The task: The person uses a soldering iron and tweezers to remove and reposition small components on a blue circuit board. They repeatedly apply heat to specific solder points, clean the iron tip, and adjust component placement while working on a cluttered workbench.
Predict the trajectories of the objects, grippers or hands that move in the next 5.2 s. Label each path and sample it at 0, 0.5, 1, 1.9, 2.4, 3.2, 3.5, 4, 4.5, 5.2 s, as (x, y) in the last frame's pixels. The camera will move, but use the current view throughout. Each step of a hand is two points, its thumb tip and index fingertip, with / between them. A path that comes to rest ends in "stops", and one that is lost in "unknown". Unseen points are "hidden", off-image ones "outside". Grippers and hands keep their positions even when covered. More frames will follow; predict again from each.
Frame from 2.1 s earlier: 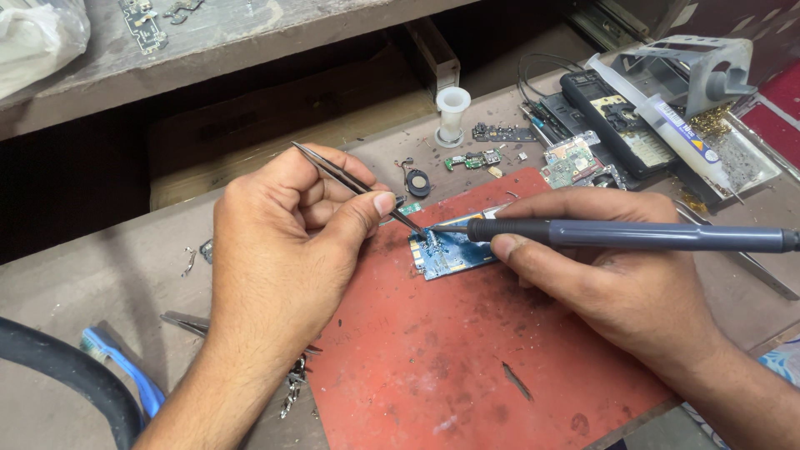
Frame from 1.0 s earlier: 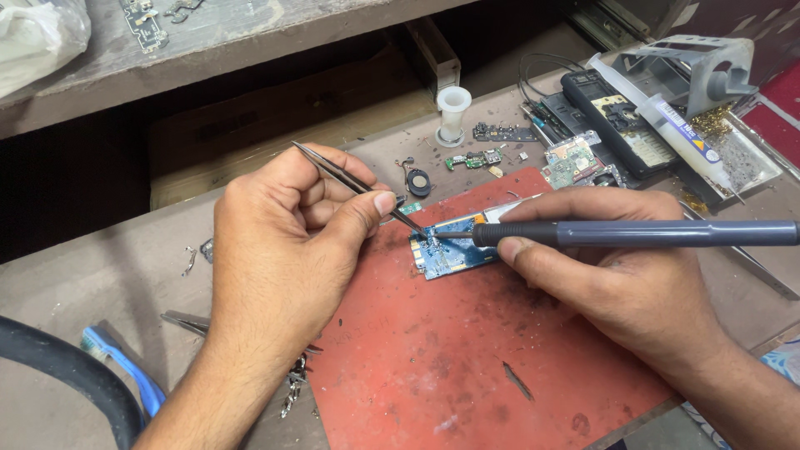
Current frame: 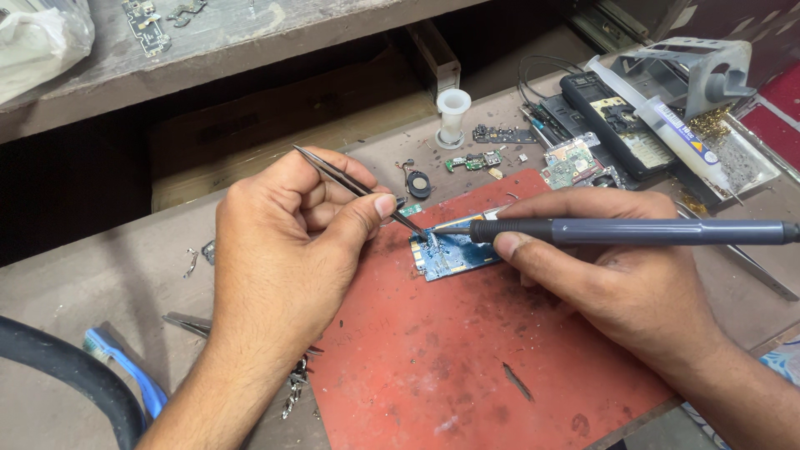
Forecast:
blue-gray soldering iron: (612, 231) (619, 228) (615, 232) (700, 199) outside outside outside outside outside (750, 242)
dark metal tweezers: (356, 188) (357, 187) (358, 188) (364, 184) (384, 160) (712, 35) (718, 30) (718, 28) (723, 27) (346, 96)
left hand: (383, 198)/(372, 189) (383, 197)/(375, 188) (385, 198)/(374, 189) (389, 199)/(378, 188) (411, 179)/(407, 159) (704, 58)/(692, 44) (705, 58)/(700, 42) (705, 57)/(701, 39) (714, 45)/(710, 33) (386, 106)/(393, 91)
right hand: (509, 243)/(504, 222) (516, 242)/(509, 224) (512, 244)/(504, 224) (641, 195)/(615, 203) (739, 177)/(695, 184) (787, 107)/(790, 90) (784, 107)/(789, 88) outside outside (694, 210)/(668, 166)

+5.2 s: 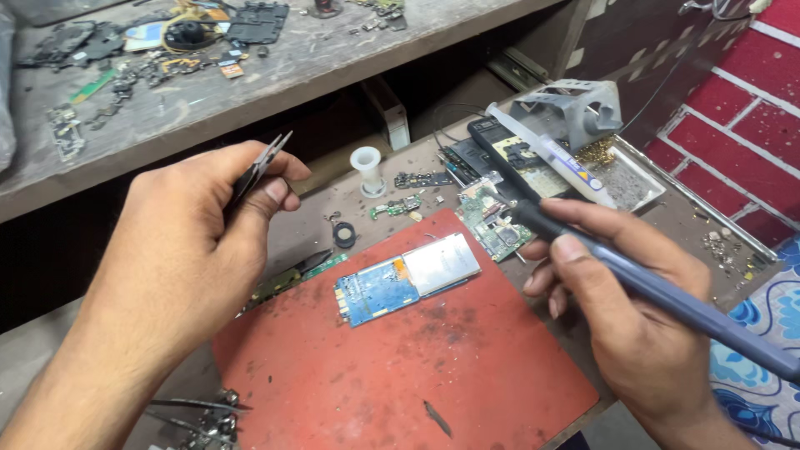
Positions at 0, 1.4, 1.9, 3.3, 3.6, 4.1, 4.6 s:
blue-gray soldering iron: (619, 267) (612, 272) (479, 291) (447, 293) stops
dark metal tweezers: (246, 183) (301, 244) (301, 263) (326, 274) (317, 282) stops
left hand: (284, 186)/(294, 170) (354, 252)/(367, 246) (352, 272)/(351, 274) (344, 283)/(342, 257) (336, 286)/(335, 263) (342, 293)/(340, 268) (347, 285)/(343, 268)
right hand: (568, 244)/(548, 205) (544, 248)/(531, 209) (423, 301)/(413, 256) (418, 320)/(375, 257) (415, 320)/(381, 257) (427, 314)/(401, 260) (419, 314)/(396, 262)

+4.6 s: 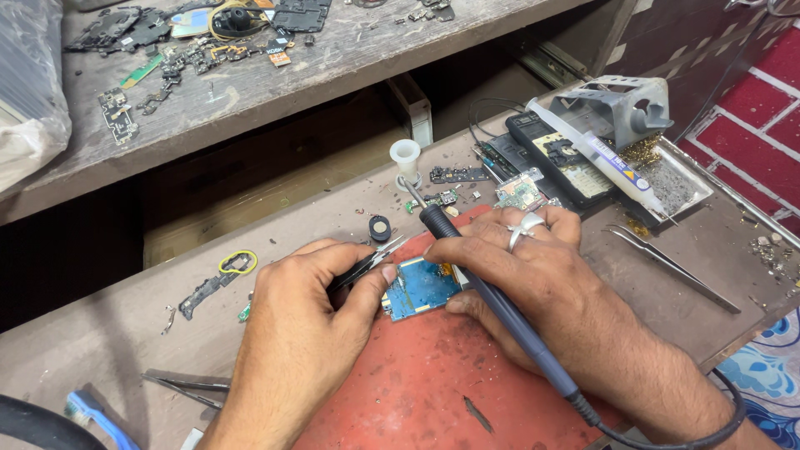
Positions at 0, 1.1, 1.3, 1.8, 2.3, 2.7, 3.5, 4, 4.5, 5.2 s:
blue-gray soldering iron: (486, 290) (482, 295) (483, 296) (483, 295) (484, 296) (484, 295) (488, 289) (564, 275) (571, 348) (581, 271)
right hand: (453, 307)/(433, 254) (452, 307)/(431, 257) (451, 306)/(432, 259) (450, 308)/(433, 261) (449, 309)/(434, 262) (449, 312)/(433, 259) (448, 312)/(437, 248) (502, 263)/(510, 188) (482, 329)/(475, 289) (507, 269)/(487, 267)

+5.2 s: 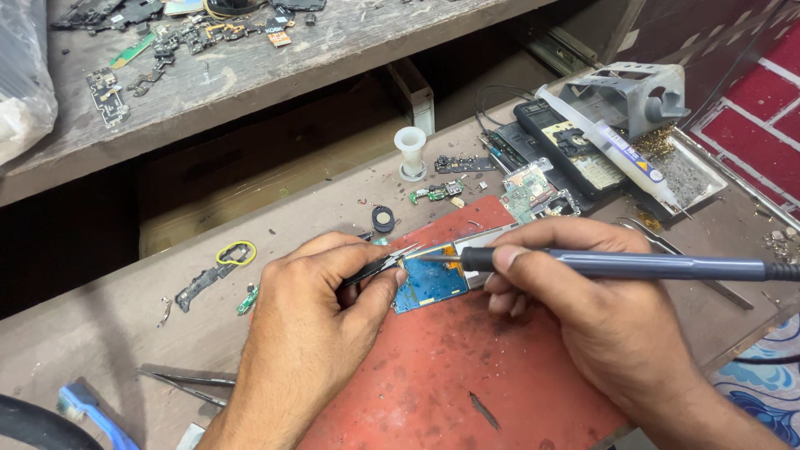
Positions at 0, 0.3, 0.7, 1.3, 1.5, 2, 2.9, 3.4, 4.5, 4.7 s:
blue-gray soldering iron: (594, 264) (610, 241) (581, 285) (574, 291) (573, 293) (570, 294) (569, 295) (568, 294) (573, 297) (575, 297)
dark metal tweezers: (365, 273) (367, 271) (368, 273) (369, 274) (369, 275) (369, 274) (370, 275) (369, 274) (367, 265) (361, 253)
left hand: (397, 275)/(395, 243) (397, 276)/(396, 246) (396, 276)/(392, 246) (400, 271)/(394, 247) (394, 280)/(389, 249) (390, 283)/(386, 253) (393, 280)/(389, 252) (398, 277)/(395, 252) (387, 265)/(384, 248) (382, 254)/(379, 246)
right hand: (517, 261)/(495, 258) (555, 220)/(522, 234) (485, 280)/(477, 259) (482, 288)/(471, 269) stops

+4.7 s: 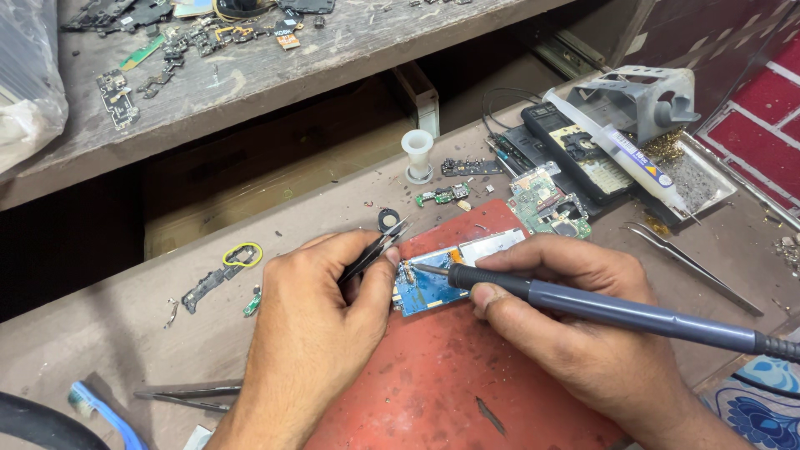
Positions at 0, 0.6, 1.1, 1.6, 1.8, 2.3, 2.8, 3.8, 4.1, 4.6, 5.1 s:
dark metal tweezers: (366, 256) (325, 193) (348, 229) (350, 236) (346, 238) (348, 239) (352, 240) (350, 243) (351, 243) (348, 232) (347, 231)
left hand: (387, 257)/(384, 249) (340, 221)/(351, 172) (373, 244)/(351, 214) (383, 243)/(345, 232) (379, 246)/(342, 237) (383, 243)/(349, 233) (384, 247)/(352, 244) (375, 248)/(351, 241) (375, 248)/(349, 242) (375, 236)/(348, 227) (373, 235)/(346, 226)
right hand: (485, 296)/(478, 277) (487, 290)/(480, 272) (484, 296)/(476, 274) (483, 295)/(475, 273) (482, 300)/(473, 281) (479, 301)/(471, 279) (481, 304)/(471, 284) (476, 304)/(468, 292) (480, 306)/(471, 295) (477, 303)/(470, 294) (480, 307)/(474, 300)

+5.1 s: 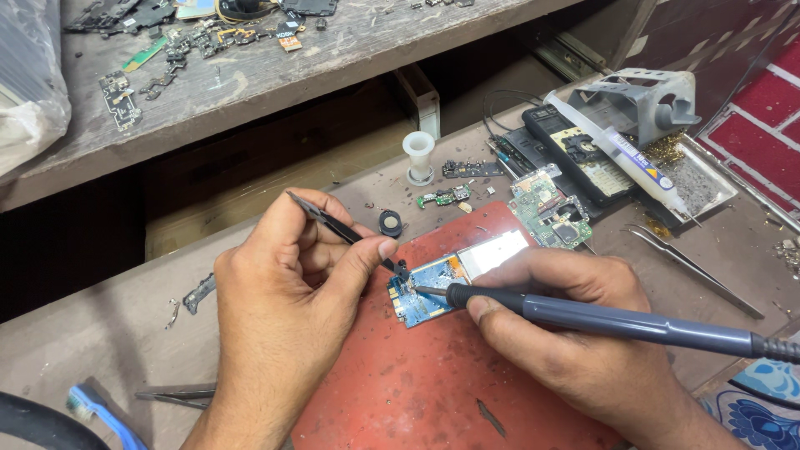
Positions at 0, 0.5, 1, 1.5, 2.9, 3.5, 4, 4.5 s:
right hand: (482, 311)/(475, 303) (484, 307)/(478, 299) (480, 304)/(474, 297) (477, 306)/(469, 297) (481, 311)/(475, 304) (478, 303)/(471, 287) stops

